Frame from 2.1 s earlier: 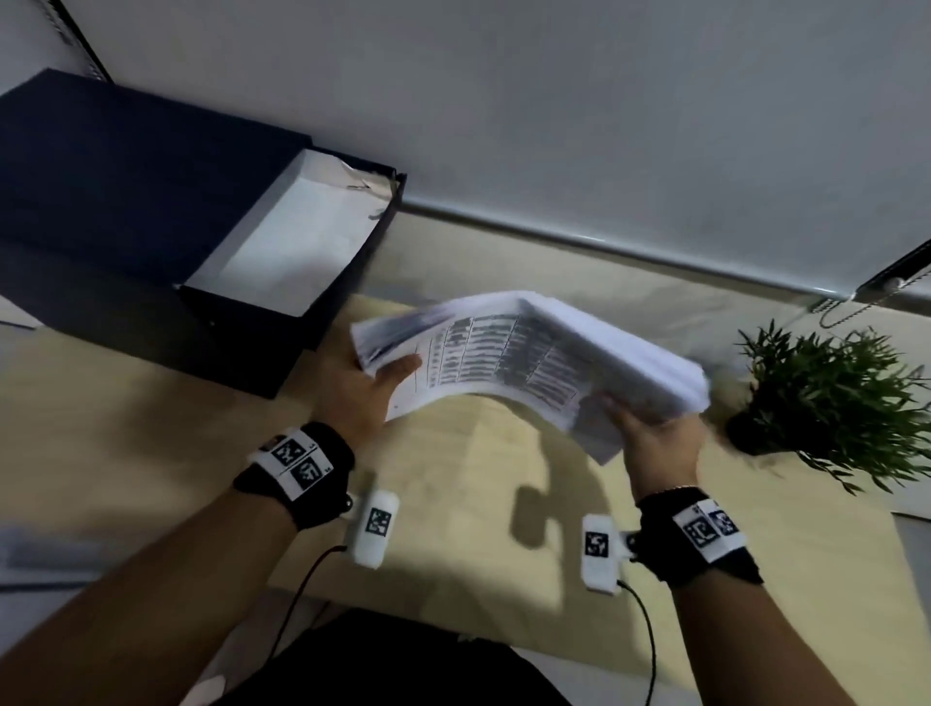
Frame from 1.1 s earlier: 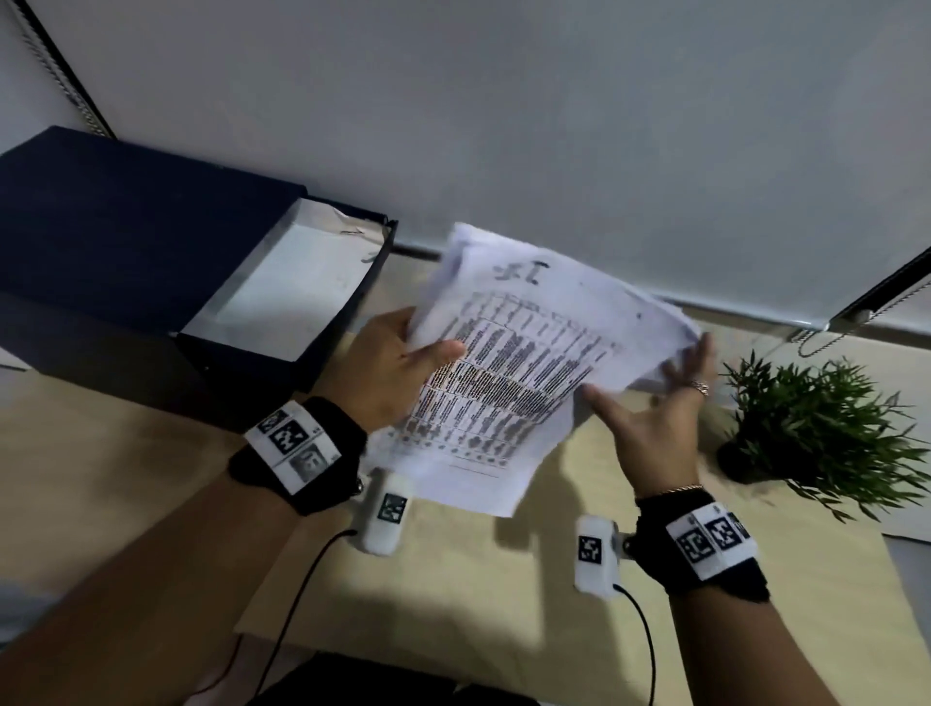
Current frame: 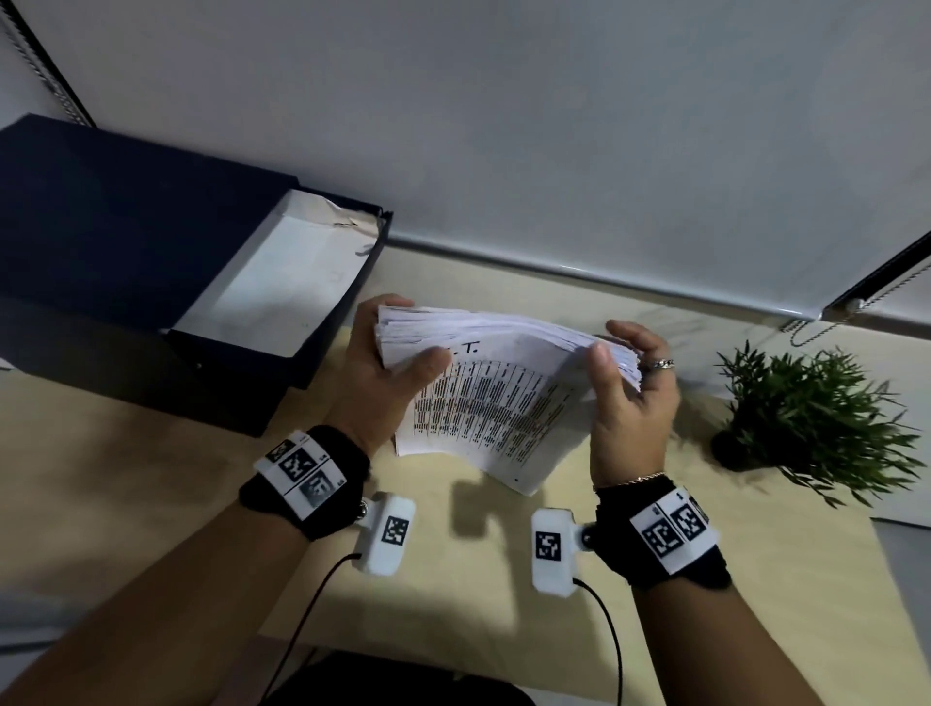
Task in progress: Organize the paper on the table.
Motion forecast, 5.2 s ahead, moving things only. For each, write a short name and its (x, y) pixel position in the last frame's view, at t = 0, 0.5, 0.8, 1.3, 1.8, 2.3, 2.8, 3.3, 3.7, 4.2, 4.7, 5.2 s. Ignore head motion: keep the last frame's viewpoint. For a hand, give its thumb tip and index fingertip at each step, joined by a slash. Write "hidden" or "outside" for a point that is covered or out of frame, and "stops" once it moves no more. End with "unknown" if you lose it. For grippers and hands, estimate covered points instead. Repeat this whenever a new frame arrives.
stack of printed white papers: (499, 387) (498, 388) (498, 383) (491, 374) (526, 376) (498, 417) (484, 415) (481, 425) (491, 418) (485, 380) (492, 390) (489, 393)
left hand: (443, 354)/(415, 319) (443, 330)/(416, 307) (454, 327)/(411, 287) (440, 304)/(427, 287) (419, 376)/(403, 370) (408, 409)/(395, 383) (417, 393)/(407, 381) (404, 406)/(406, 387) (405, 412)/(390, 400) (418, 409)/(398, 388) (426, 412)/(385, 381) (366, 367)/(381, 372)
right hand: (592, 351)/(609, 336) (546, 385)/(571, 353) (550, 380)/(564, 354) (584, 389)/(640, 362) (601, 422)/(621, 404) (588, 445)/(620, 414) (572, 423)/(582, 417) (583, 435)/(587, 419) (583, 420)/(607, 398) (561, 428)/(586, 411) (559, 424)/(593, 397) (608, 398)/(608, 385)

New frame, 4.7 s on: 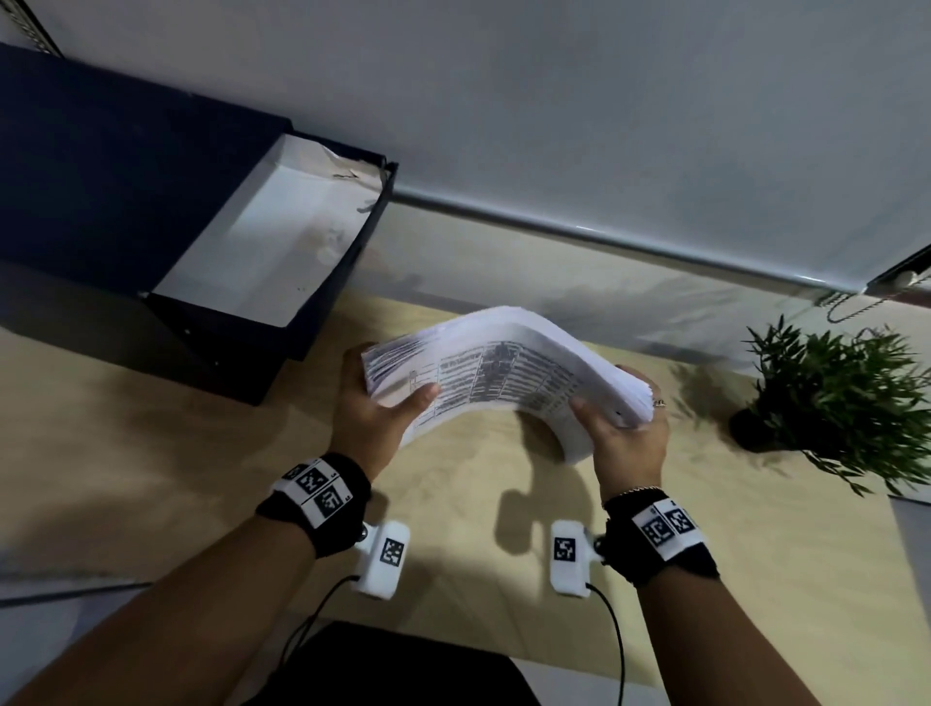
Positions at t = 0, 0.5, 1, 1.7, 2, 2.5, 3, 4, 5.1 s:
stack of printed white papers: (505, 365) (503, 370) (502, 370) (503, 372) (516, 359) (502, 376) (479, 456) (502, 388) (521, 331)
left hand: (433, 387)/(390, 353) (369, 339)/(385, 344) (413, 370)/(382, 342) (403, 360)/(388, 347) (405, 368)/(396, 362) (404, 394)/(394, 376) (387, 418)/(369, 411) (383, 392)/(376, 376) (376, 304)/(375, 273)
right hand: (576, 403)/(613, 375) (633, 378)/(633, 364) (610, 391)/(626, 365) (611, 400)/(649, 365) (613, 393)/(634, 384) (576, 420)/(594, 408) (573, 462)/(575, 453) (604, 421)/(612, 417) (642, 378)/(620, 368)

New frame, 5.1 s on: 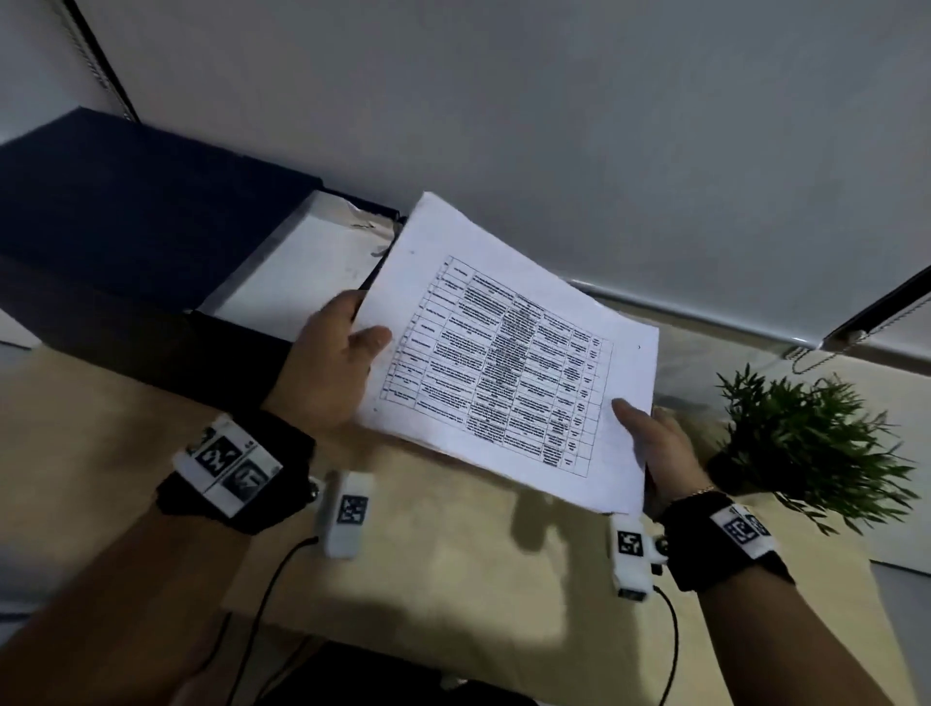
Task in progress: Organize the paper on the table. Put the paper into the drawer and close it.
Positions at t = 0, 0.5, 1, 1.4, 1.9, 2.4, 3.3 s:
stack of printed white papers: (506, 358) (443, 285) (364, 267) (290, 250) (180, 225) stops
left hand: (382, 327)/(383, 302) (147, 260)/(171, 276) unknown
right hand: (614, 406)/(597, 398) (552, 332)/(544, 308) unknown

